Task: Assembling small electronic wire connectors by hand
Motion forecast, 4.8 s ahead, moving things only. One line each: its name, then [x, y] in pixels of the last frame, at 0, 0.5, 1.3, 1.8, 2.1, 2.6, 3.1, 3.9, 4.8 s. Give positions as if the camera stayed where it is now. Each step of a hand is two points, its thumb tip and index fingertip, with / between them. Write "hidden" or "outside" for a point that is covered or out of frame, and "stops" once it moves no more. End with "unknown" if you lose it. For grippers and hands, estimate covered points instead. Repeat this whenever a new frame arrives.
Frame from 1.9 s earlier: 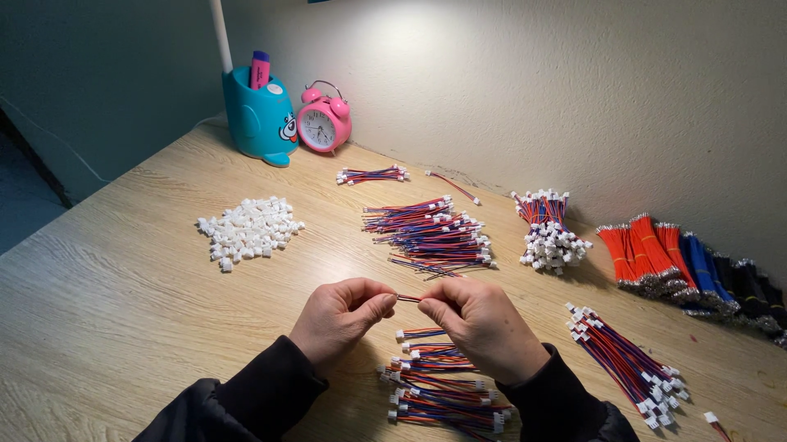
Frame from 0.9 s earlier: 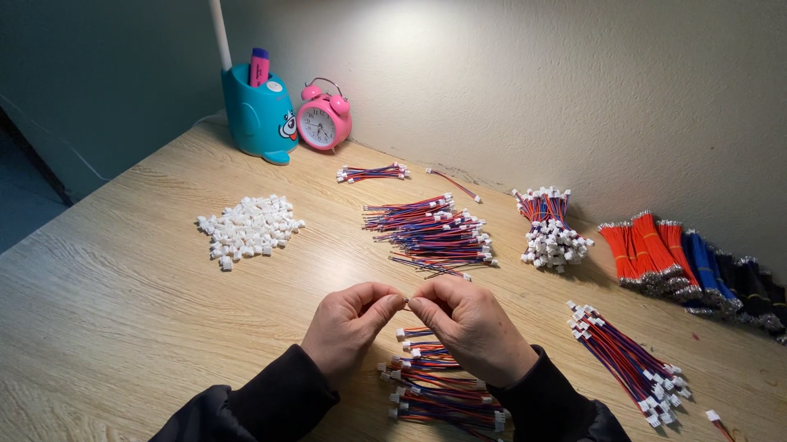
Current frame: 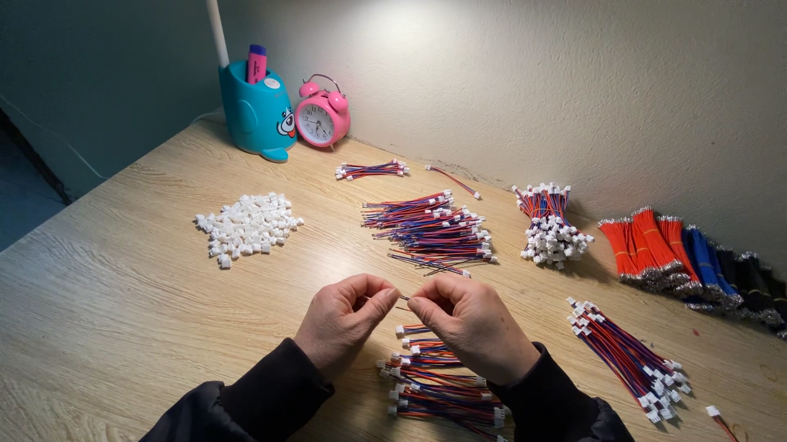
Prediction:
small white connector housing: hidden [361, 303] [389, 294] [395, 297] [397, 299] [399, 303] [396, 299] [386, 296] [387, 297]
left hand: [395, 295]/[395, 301] [368, 322]/[359, 291] [385, 277]/[383, 290] [390, 285]/[392, 296] [392, 287]/[393, 299] [397, 291]/[393, 308] [393, 288]/[392, 305] [386, 285]/[381, 279] [385, 285]/[381, 278]

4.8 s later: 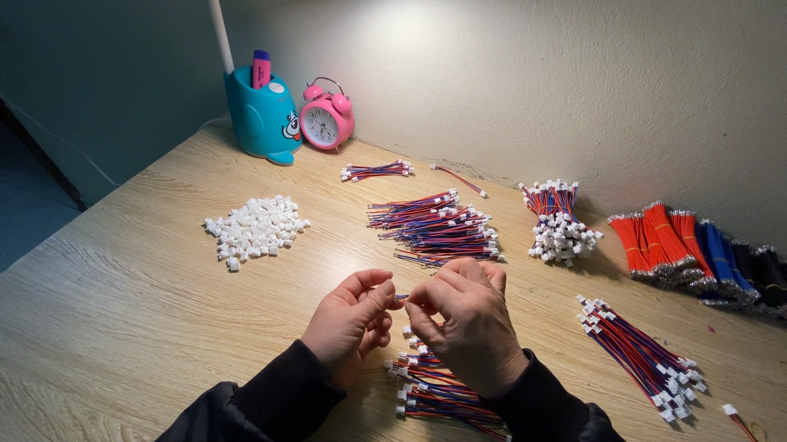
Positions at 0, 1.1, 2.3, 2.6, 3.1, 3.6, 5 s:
red, blue and black wire cable: [405, 298] [446, 324] [440, 331] stops
red, blue and black wire cable: hidden hidden [420, 272] [422, 297] [435, 283] [427, 295] [414, 301]
small white connector housing: [393, 297] [407, 312] [407, 332] stops
left hand: [391, 286]/[388, 279] [408, 302]/[412, 296] [412, 300]/[400, 255] [412, 303]/[416, 297] [390, 293]/[394, 303] [394, 298]/[396, 304] [403, 302]/[402, 305]
right hand: [406, 304]/[414, 310] [460, 264]/[456, 263] [445, 283]/[440, 270] [427, 304]/[420, 280] [479, 276]/[467, 260] [453, 288]/[458, 303] [423, 304]/[430, 315]

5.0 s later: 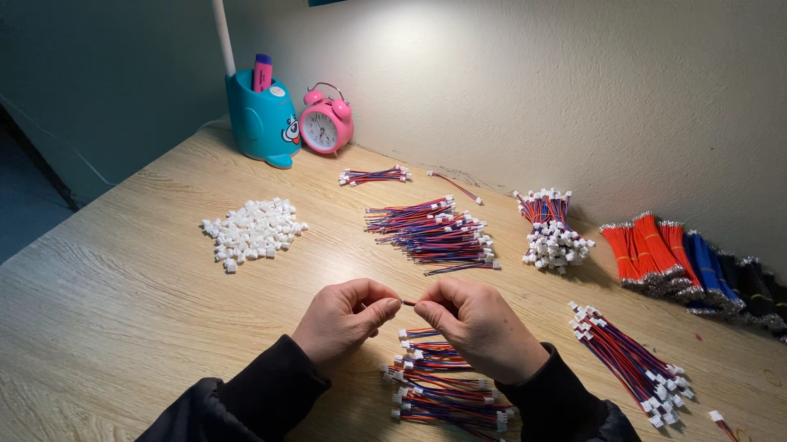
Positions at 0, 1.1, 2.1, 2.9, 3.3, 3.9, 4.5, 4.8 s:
left hand: [399, 304]/[398, 307] [398, 300]/[400, 307] [372, 316]/[360, 299] [389, 303]/[387, 295] [387, 306]/[395, 291] [388, 309]/[393, 300] stops

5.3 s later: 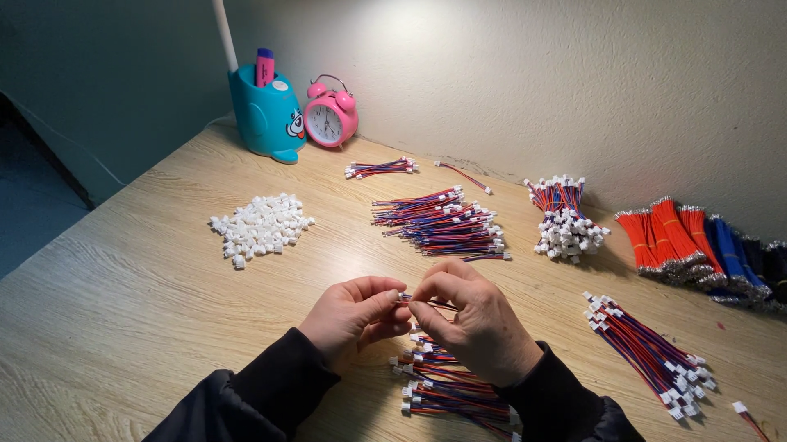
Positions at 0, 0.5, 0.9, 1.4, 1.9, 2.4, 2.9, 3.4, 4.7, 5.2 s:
red, blue and black wire cable: [424, 301] [413, 294] [416, 294] [449, 295] [486, 322] [461, 331] [461, 331] [461, 331] [461, 331] hidden
red, blue and black wire cable: [475, 257] hidden hidden hidden [468, 260] [471, 270] [424, 299] [440, 285] [419, 293] [416, 296]
small white connector housing: [401, 296] [402, 294] [404, 296] [410, 298] [415, 316] [420, 334] [420, 334] [420, 334] hidden hidden
left hand: [398, 294]/[403, 289] [396, 293]/[403, 288] [399, 295]/[402, 288] [408, 297]/[413, 293] [440, 370]/[443, 328] [430, 328]/[428, 306] [427, 310]/[422, 274] [392, 290]/[395, 300] [406, 295]/[405, 298] [399, 290]/[404, 292]
right hand: [413, 304]/[417, 310] [418, 301]/[425, 312] [414, 302]/[422, 312] [448, 269]/[445, 263] [505, 267]/[504, 251] [500, 277]/[502, 275] [443, 306]/[438, 286] [490, 290]/[480, 281] [429, 294]/[431, 302] [427, 297]/[431, 308]

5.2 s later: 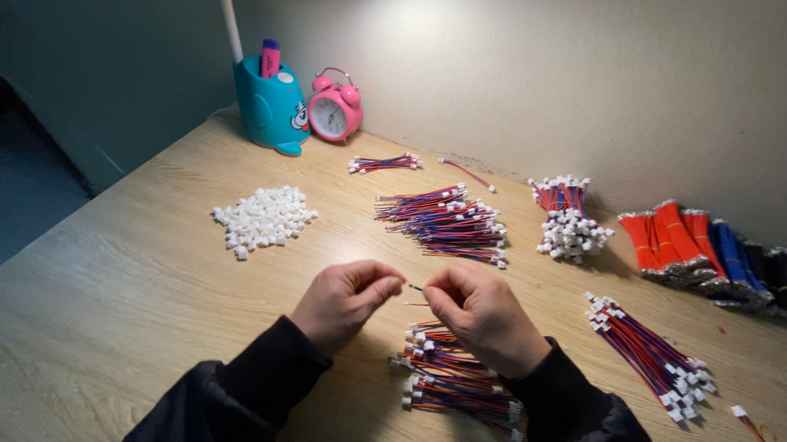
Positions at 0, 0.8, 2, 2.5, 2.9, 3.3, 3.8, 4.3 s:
left hand: [401, 284]/[405, 286] [374, 299]/[372, 297] [401, 286]/[405, 292] [404, 288]/[406, 293] stops
right hand: [428, 291]/[432, 302] [428, 303]/[432, 315] [429, 302]/[432, 313] [431, 302]/[432, 314] [426, 301]/[430, 315] [428, 304]/[432, 319] [428, 295]/[435, 313] [421, 295]/[426, 307]

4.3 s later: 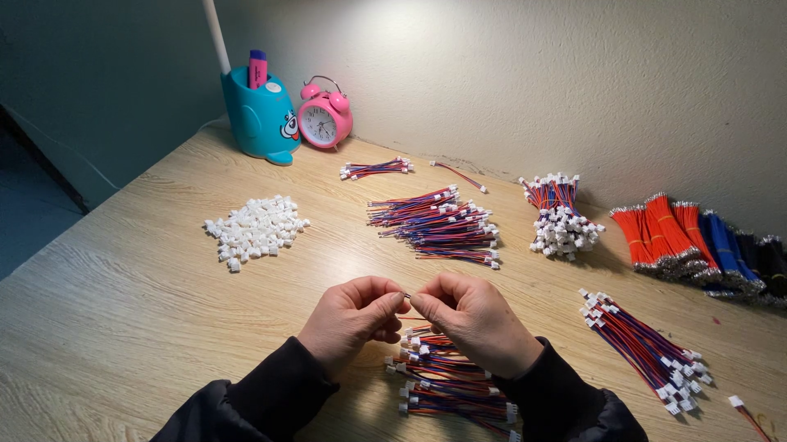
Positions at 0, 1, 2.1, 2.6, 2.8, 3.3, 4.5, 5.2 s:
left hand: [400, 296]/[402, 297] [403, 298]/[405, 304] [394, 286]/[399, 292] [394, 291]/[403, 295] [396, 291]/[403, 296] [399, 292]/[401, 302] [390, 285]/[387, 277] [394, 287]/[391, 278]

